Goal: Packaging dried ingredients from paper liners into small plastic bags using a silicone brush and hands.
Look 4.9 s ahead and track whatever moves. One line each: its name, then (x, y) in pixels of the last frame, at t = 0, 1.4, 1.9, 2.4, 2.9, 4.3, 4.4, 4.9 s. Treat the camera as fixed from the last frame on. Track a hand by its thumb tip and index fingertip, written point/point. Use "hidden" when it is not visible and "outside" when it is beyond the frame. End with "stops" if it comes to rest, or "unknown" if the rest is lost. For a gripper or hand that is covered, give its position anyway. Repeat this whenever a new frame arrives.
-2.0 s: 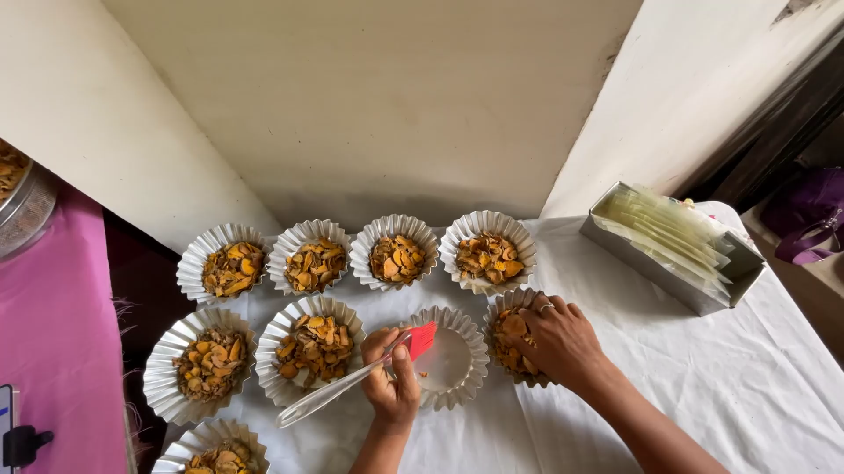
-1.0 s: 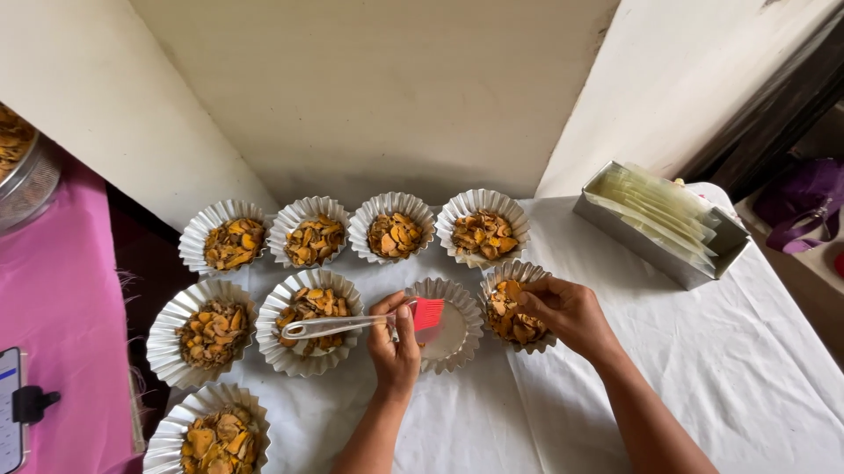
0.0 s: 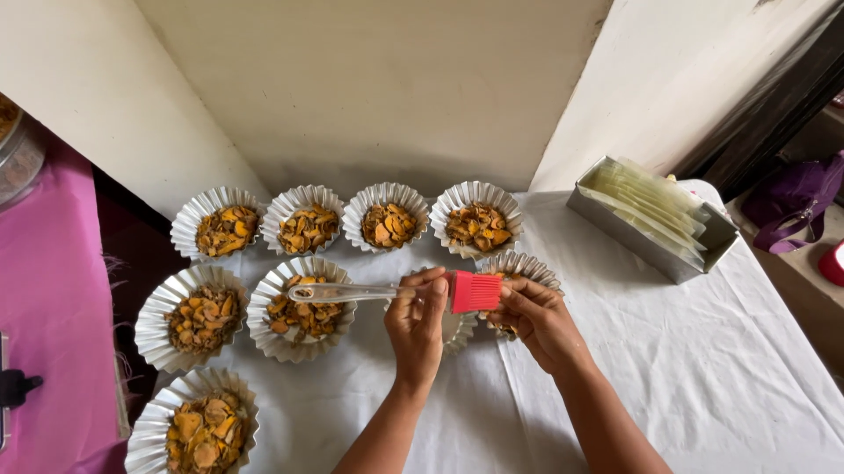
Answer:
red silicone brush with clear handle: (397, 292) (364, 304) (388, 298) (437, 307) (413, 305) (422, 317) (409, 328) (375, 326)
large round dried orange slice: (504, 287) (421, 339) (421, 339) (421, 339) hidden hidden hidden hidden
broad dried tan-orange slice: hidden hidden (519, 287) (527, 292) hidden hidden (491, 301) (431, 327)
left hand: (446, 281)/(448, 274) (406, 277)/(405, 266) (436, 286)/(436, 276) (485, 299)/(482, 285) (464, 290)/(463, 279) (463, 303)/(461, 290) (452, 302)/(450, 289) (410, 289)/(406, 276)
right hand: (503, 290)/(494, 291) (512, 306)/(515, 304) (532, 291)/(526, 269) (533, 289)/(533, 263) (513, 286)/(517, 265) (499, 313)/(494, 302) (499, 309)/(497, 298) (494, 301)/(485, 281)

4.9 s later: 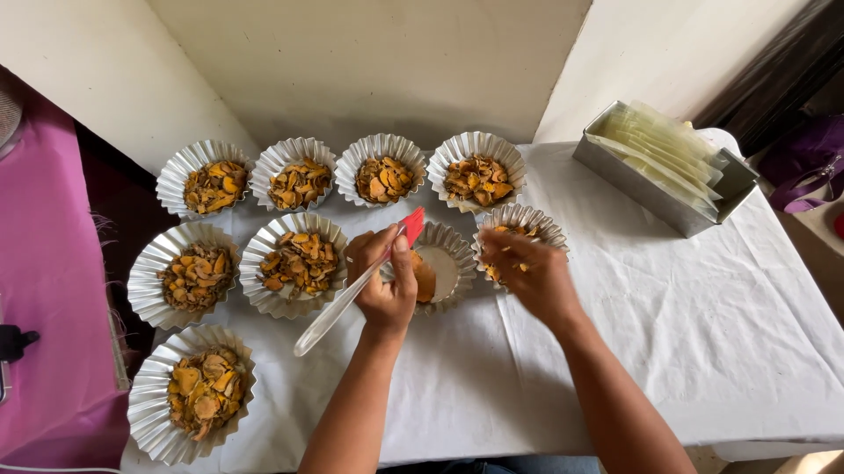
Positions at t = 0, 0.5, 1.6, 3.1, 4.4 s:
red silicone brush with clear handle: (364, 279) (394, 275) (349, 269) (371, 214) (396, 245)
left hand: (400, 241)/(396, 227) (427, 242)/(423, 233) (398, 242)/(396, 227) (420, 195)/(420, 182) (447, 234)/(447, 220)
right hand: (491, 256)/(482, 235) (496, 261)/(503, 255) (466, 262)/(466, 253) (506, 232)/(508, 192) (507, 246)/(501, 231)

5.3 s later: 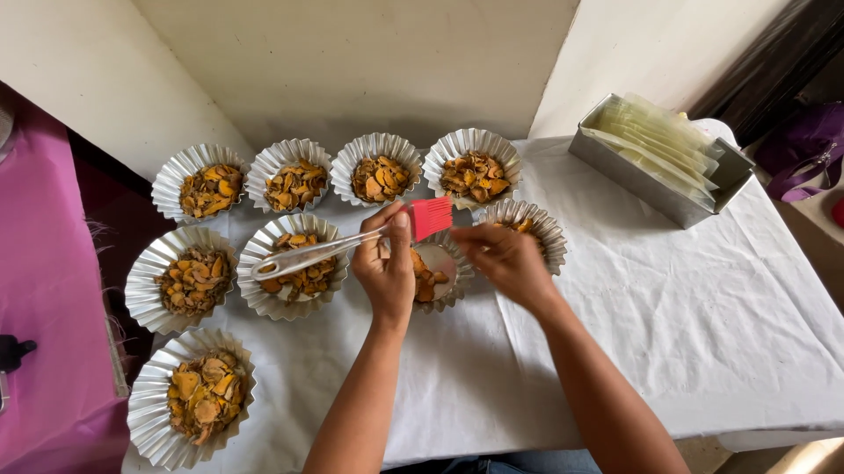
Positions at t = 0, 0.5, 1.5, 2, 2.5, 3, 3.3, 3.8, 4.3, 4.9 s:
red silicone brush with clear handle: (356, 241) (385, 239) (411, 267) (360, 254) (377, 250) (409, 267) (411, 269) (376, 265) (383, 262) (372, 266)
dried orange slice: hidden hidden (505, 222) (439, 260) hidden hidden hidden hidden hidden hidden
left hand: (402, 215)/(399, 201) (435, 225)/(433, 212) (459, 247)/(456, 229) (405, 227)/(399, 213) (426, 228)/(424, 216) (456, 240)/(452, 225) (457, 241)/(453, 228) (422, 230)/(418, 214) (429, 234)/(425, 219) (424, 240)/(420, 224)
right hand: (465, 251)/(451, 237) (490, 261)/(496, 249) (507, 221)/(507, 219) (458, 253)/(449, 238) (530, 235)/(529, 232) (480, 246)/(476, 229) (481, 247)/(484, 221) (509, 236)/(510, 220) (498, 249)/(499, 247) (485, 238)/(483, 232)

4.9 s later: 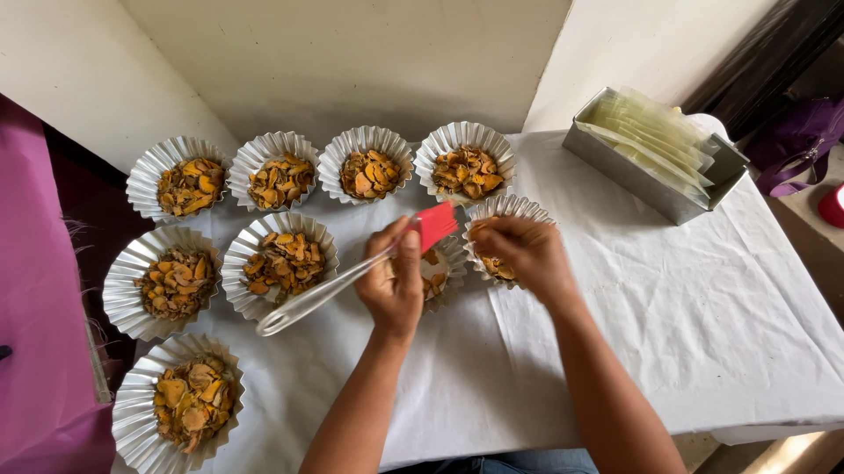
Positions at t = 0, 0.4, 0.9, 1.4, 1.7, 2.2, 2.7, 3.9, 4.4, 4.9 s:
red silicone brush with clear handle: (361, 269) (348, 262) (352, 259) (374, 254) (327, 253) (348, 255) (347, 256) (354, 263) (408, 275) (342, 273)
left hand: (415, 241)/(410, 224) (397, 229)/(391, 214) (402, 227)/(398, 213) (428, 241)/(429, 227) (379, 223)/(374, 208) (399, 225)/(395, 211) (402, 228)/(399, 214) (404, 231)/(400, 216) (451, 248)/(449, 235) (388, 232)/(385, 217)
right hand: (477, 236)/(475, 230) (462, 244)/(469, 231) (500, 260)/(505, 257) (484, 231)/(482, 218) (466, 236)/(466, 227) (510, 263)/(514, 256) (494, 243)/(493, 233) (507, 255)/(509, 258) (488, 246)/(487, 236) (439, 264)/(431, 243)

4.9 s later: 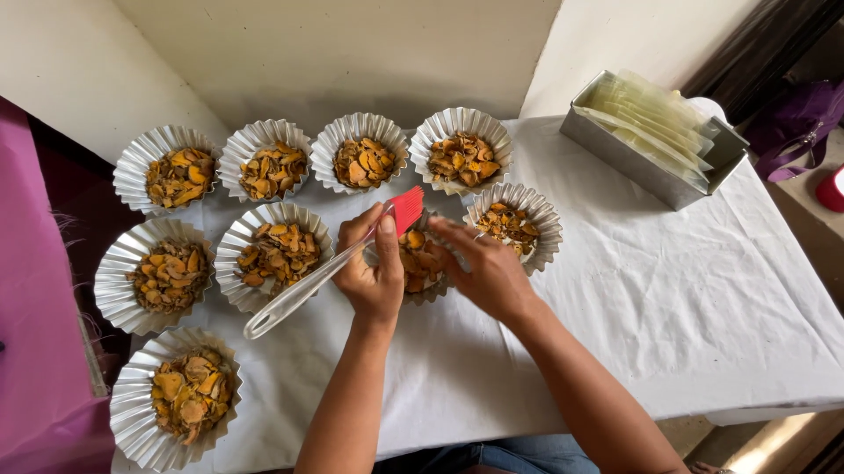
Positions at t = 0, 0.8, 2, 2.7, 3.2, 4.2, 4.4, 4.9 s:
red silicone brush with clear handle: (340, 261) (373, 257) (353, 263) (367, 261) (351, 261) (367, 261) (379, 258) (337, 256)
small dried yellow-orange slice: hidden hidden hidden (507, 219) (462, 235) hidden hidden hidden
small dried yellow-orange slice: hidden hidden hidden hidden hidden (505, 220) (510, 218) (457, 238)
left hand: (386, 218)/(383, 203) (422, 224)/(417, 208) (402, 222)/(397, 208) (420, 231)/(416, 212) (402, 228)/(395, 211) (419, 225)/(412, 210) (433, 231)/(428, 214) (389, 223)/(382, 206)
right hand: (438, 250)/(430, 229) (499, 231)/(500, 227) (493, 253)/(504, 226) (510, 229)/(510, 220) (469, 240)/(468, 232) (507, 228)/(504, 216) (513, 231)/(514, 213) (461, 248)/(455, 228)

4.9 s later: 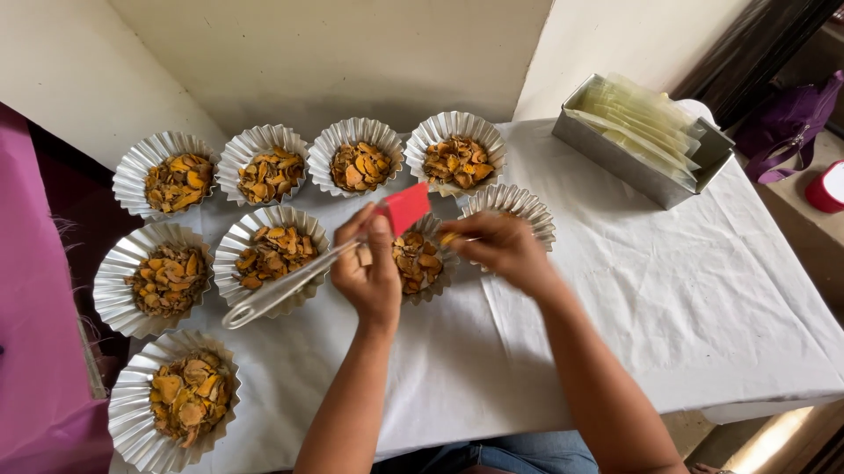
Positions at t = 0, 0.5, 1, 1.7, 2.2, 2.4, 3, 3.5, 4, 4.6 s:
red silicone brush with clear handle: (331, 257) (335, 252) (349, 252) (295, 251) (324, 251) (321, 252) (354, 245) (361, 264) (340, 256) (369, 248)
small dried brown slice: hidden hidden hidden hidden hidden hidden (496, 210) (477, 224) hidden hidden
left hand: (382, 223)/(375, 207) (385, 219)/(377, 205) (400, 221)/(394, 207) (352, 222)/(349, 210) (376, 220)/(370, 207) (376, 220)/(370, 208) (404, 227)/(405, 213) (410, 233)/(405, 214) (389, 224)/(383, 210) (417, 224)/(412, 207)
right hand: (453, 248)/(448, 228) (487, 256)/(500, 225) (496, 236)/(498, 220) (426, 267)/(419, 249) (496, 263)/(503, 239) (495, 262)/(496, 251) (502, 217)/(500, 204) (484, 232)/(481, 215) (487, 232)/(488, 205) (492, 238)/(489, 229)

